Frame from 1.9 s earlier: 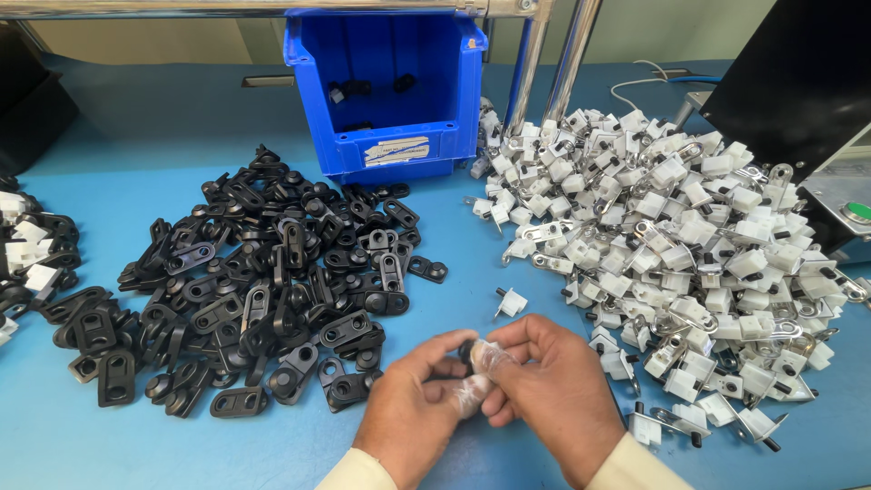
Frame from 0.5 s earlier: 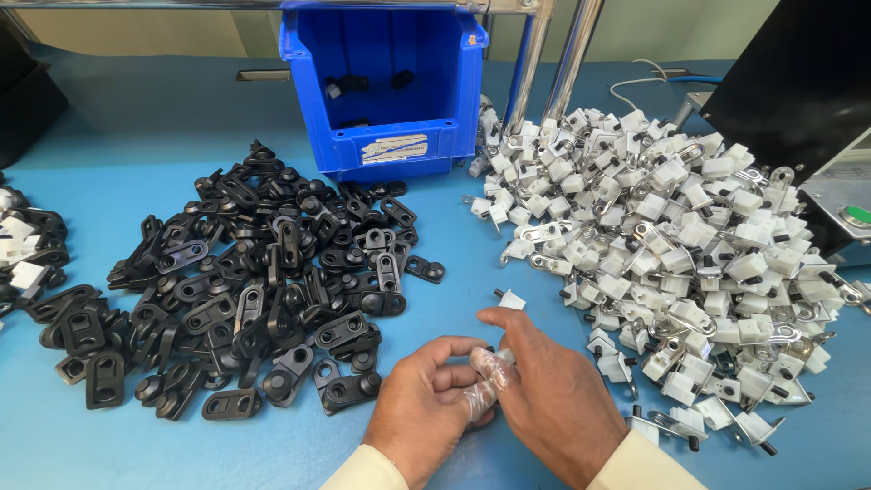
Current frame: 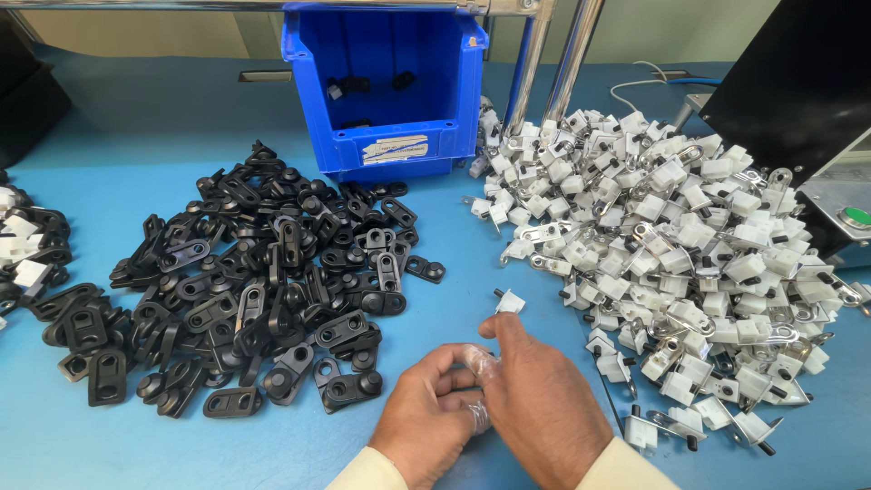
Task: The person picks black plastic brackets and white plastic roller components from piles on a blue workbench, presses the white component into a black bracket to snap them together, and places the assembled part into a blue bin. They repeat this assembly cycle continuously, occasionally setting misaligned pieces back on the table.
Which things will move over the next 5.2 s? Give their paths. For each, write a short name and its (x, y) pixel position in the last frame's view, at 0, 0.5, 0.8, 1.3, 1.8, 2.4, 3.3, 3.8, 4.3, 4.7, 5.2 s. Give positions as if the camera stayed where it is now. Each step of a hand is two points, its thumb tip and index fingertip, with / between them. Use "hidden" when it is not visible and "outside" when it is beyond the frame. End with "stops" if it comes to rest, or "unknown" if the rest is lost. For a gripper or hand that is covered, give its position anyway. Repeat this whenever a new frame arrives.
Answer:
black plastic bracket: hidden (488, 381) (491, 382) (483, 372) (477, 362) (476, 359) (499, 353) (496, 356) stops
white roller component with metal tab: hidden (485, 378) (491, 382) (484, 373) (475, 364) (476, 360) (497, 355) stops
left hand: (485, 411)/(490, 357) (484, 394)/(481, 348) (486, 404)/(488, 362) (486, 389)/(483, 341) (481, 371)/(471, 341) (483, 370)/(468, 348) (496, 351)/(495, 354) (489, 350)/(500, 360) (481, 340)/(497, 357) (494, 352)/(497, 362) (491, 352)/(496, 366)
right hand: (482, 357)/(487, 330) (491, 356)/(498, 375) (500, 358)/(501, 375) (510, 370)/(503, 378) (509, 347)/(497, 371) (497, 353)/(490, 369) (527, 323)/(515, 352) (527, 327)/(517, 352) (517, 341)/(497, 357) (514, 349)/(502, 357) (504, 346)/(503, 362)

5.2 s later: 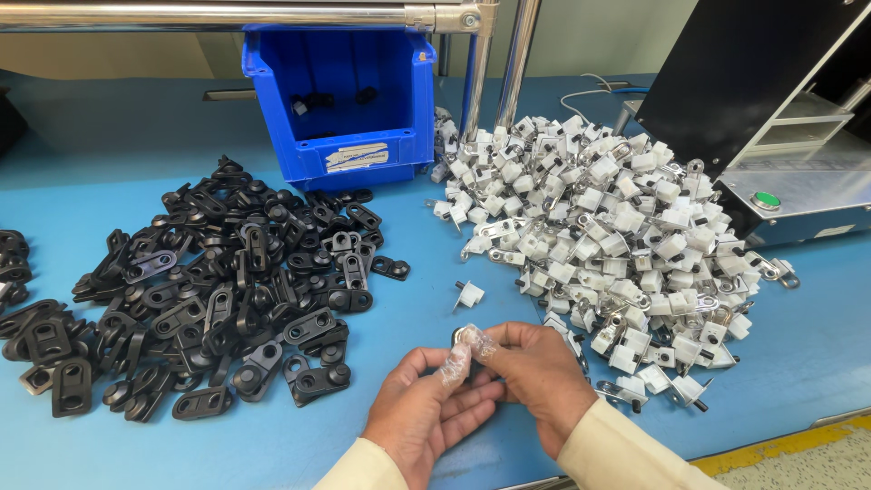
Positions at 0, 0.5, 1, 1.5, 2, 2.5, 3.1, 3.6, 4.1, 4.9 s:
black plastic bracket: (460, 346) (460, 363) (465, 361) (464, 353) (460, 345) (454, 345) (449, 343) (471, 354) (461, 369) hidden
white roller component with metal tab: (460, 347) (464, 365) (471, 365) (464, 355) (458, 348) (458, 348) (447, 346) (477, 358) (472, 367) hidden
white roller component with metal tab: (470, 295) (470, 295) (470, 295) (470, 295) (470, 295) (470, 295) (470, 295) (470, 295) (470, 295) (459, 321)
left hand: (458, 346)/(465, 361) (479, 359)/(465, 368) (483, 367)/(465, 369) (472, 352)/(460, 368) (463, 342)/(456, 363) (465, 343)/(454, 365) (451, 340)/(450, 361) (485, 364)/(467, 367) (453, 392)/(459, 372) (398, 337)/(401, 321)
right hand: (470, 340)/(471, 356) (481, 342)/(475, 351) (485, 334)/(482, 353) (486, 324)/(480, 354) (485, 319)/(481, 354) (477, 340)/(469, 352) (477, 404)/(456, 354) (491, 355)/(480, 340) (492, 356)/(478, 359) (463, 315)/(461, 302)

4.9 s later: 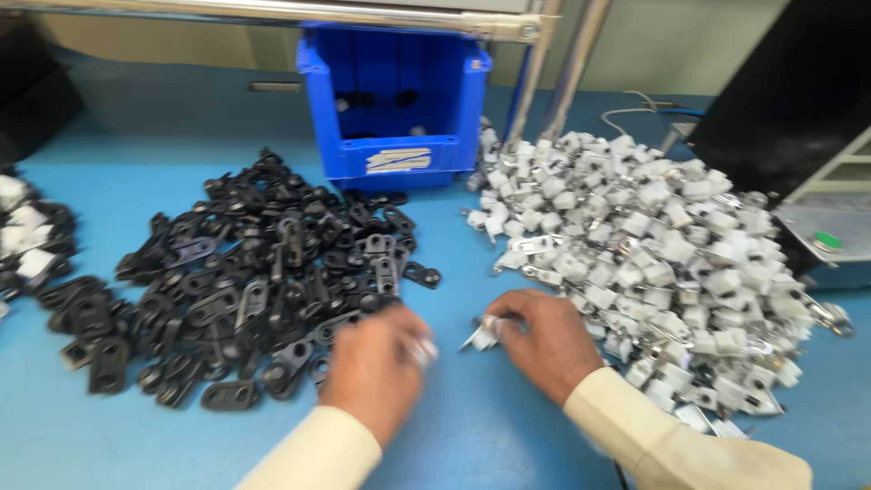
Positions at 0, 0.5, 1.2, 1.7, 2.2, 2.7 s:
white roller component with metal tab: (486, 333) (475, 355) (516, 344) (503, 345) (498, 347) (486, 357)
black plastic bracket: (377, 302) (385, 300) (450, 368) (455, 379) (486, 375) (479, 377)
left hand: (423, 344)/(429, 327) (371, 312)/(384, 283) (460, 384)/(445, 347) (441, 369)/(451, 350) (469, 356)/(462, 334) (454, 357)/(450, 372)
right hand: (490, 327)/(489, 313) (466, 365)/(457, 337) (515, 351)/(502, 323) (508, 350)/(512, 324) (497, 359)/(500, 332) (492, 370)/(492, 336)

